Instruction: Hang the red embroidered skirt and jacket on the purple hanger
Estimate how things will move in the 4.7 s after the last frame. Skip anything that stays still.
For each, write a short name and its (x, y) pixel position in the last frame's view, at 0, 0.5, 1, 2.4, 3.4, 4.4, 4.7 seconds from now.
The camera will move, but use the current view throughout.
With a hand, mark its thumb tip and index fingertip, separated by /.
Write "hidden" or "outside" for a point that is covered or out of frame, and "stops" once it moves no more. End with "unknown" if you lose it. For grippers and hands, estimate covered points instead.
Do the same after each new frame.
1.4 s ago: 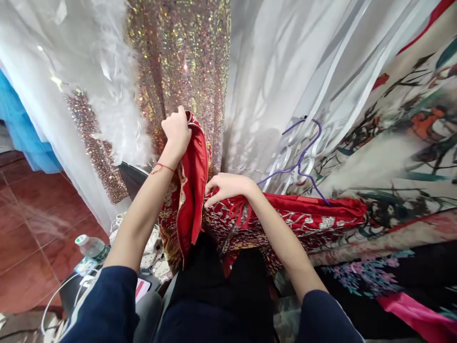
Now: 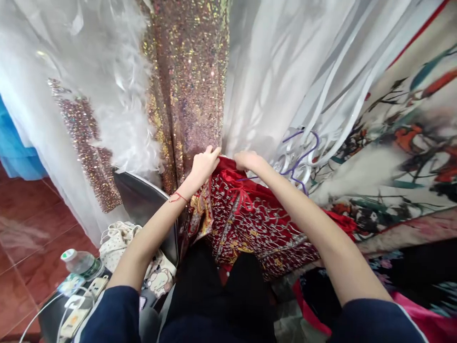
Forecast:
red and gold embroidered jacket: (201, 202) (263, 163) (273, 178) (271, 183) (268, 183) (264, 184) (263, 182)
left hand: (216, 157)/(218, 148) (260, 137)/(255, 144) (280, 165)/(270, 174) (256, 179)/(250, 179) (262, 175)/(256, 183) (259, 185)/(254, 185) (247, 187)/(245, 186)
right hand: (235, 168)/(233, 166) (313, 175)/(300, 175) (293, 190)/(289, 195) (302, 183)/(296, 184) (286, 179)/(291, 191) (285, 180)/(293, 191) (286, 181)/(295, 192)

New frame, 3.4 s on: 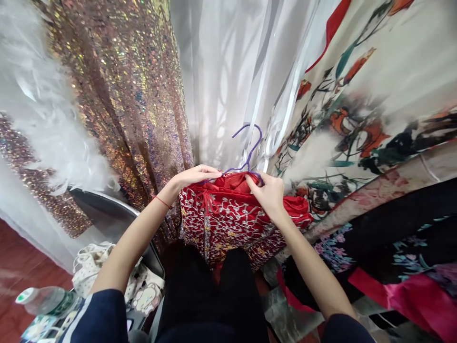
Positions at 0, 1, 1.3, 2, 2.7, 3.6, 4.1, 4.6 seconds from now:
red and gold embroidered jacket: (230, 182) (228, 183) (228, 181) (203, 173) (218, 162) (217, 175) (208, 172) (208, 171)
left hand: (223, 176)/(221, 183) (226, 185)/(223, 185) (217, 187)/(216, 187) (191, 156)/(193, 159) (225, 169)/(225, 160) (195, 177)/(194, 175) (180, 167)/(180, 168) (194, 178)/(186, 183)

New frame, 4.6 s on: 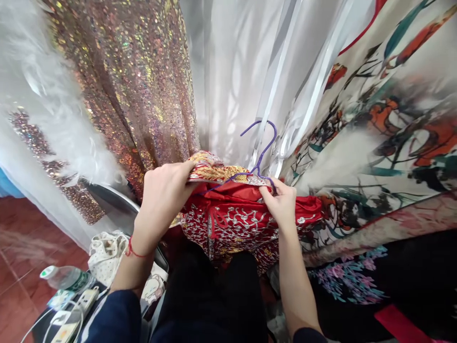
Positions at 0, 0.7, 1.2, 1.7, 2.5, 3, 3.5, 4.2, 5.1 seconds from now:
red and gold embroidered jacket: (211, 173) (203, 180) (195, 182) (207, 211) (196, 208) (206, 204) (201, 209) (200, 208) (214, 215)
red embroidered skirt: (243, 222) (237, 222) (236, 230) (257, 229) (252, 229) (270, 237) (267, 242) (262, 249) (262, 249)
left hand: (193, 181)/(185, 185) (188, 218)/(180, 216) (181, 214)/(185, 222) (224, 193)/(220, 202) (228, 201)/(227, 209) (268, 189)/(260, 202) (277, 192)/(266, 210) (273, 191)/(275, 203) (225, 189)/(210, 194)
right hand: (262, 187)/(269, 196) (261, 190)/(267, 197) (258, 190)/(264, 195) (277, 203)/(283, 210) (267, 205)/(266, 208) (270, 206)/(263, 199) unknown

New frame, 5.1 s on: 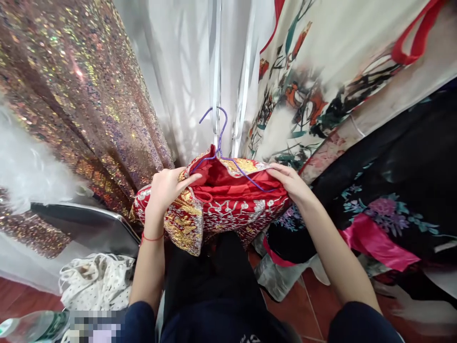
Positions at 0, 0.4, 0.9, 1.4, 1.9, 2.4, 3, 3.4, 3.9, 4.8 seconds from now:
red and gold embroidered jacket: (193, 198) (216, 178) (223, 177) (227, 179) (218, 189) (220, 201) (226, 197) (221, 199) (218, 197) (211, 198)
red embroidered skirt: (232, 212) (232, 212) (240, 205) (240, 203) (218, 205) (218, 205) (218, 205) (218, 205) (218, 205) hidden
left hand: (197, 173)/(185, 182) (191, 168)/(183, 176) (252, 198)/(247, 190) (238, 179)/(236, 176) (252, 218)/(252, 214) (250, 217)/(252, 220) (218, 194)/(219, 194) (224, 213)/(222, 217) (212, 212)/(203, 212) (195, 227)/(195, 232)
right hand: (266, 170)/(260, 172) (324, 171)/(316, 169) (307, 199)/(303, 203) (333, 207)/(328, 213) (245, 223)/(242, 227) (262, 181)/(258, 177) (259, 187)/(263, 183) (265, 200)/(269, 193) (258, 198)/(269, 183) (198, 166)/(198, 170)

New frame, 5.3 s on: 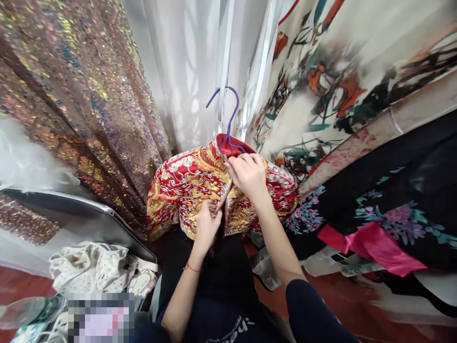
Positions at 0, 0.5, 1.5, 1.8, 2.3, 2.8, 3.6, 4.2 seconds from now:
red and gold embroidered jacket: (220, 192) (217, 188) (226, 177) (227, 175) (227, 175) (227, 176) (228, 177) (227, 180)
left hand: (220, 212)/(215, 205) (211, 206)/(209, 207) (209, 242)/(209, 235) (211, 242)/(211, 237) (210, 240)/(211, 237) (213, 240)/(210, 242) (215, 240)/(212, 250) (214, 240)/(214, 248)
right hand: (228, 163)/(229, 167) (228, 151)/(235, 166) (221, 232)/(220, 234) (219, 237)/(219, 242) (222, 242)/(222, 243) (216, 240)/(218, 241) stops

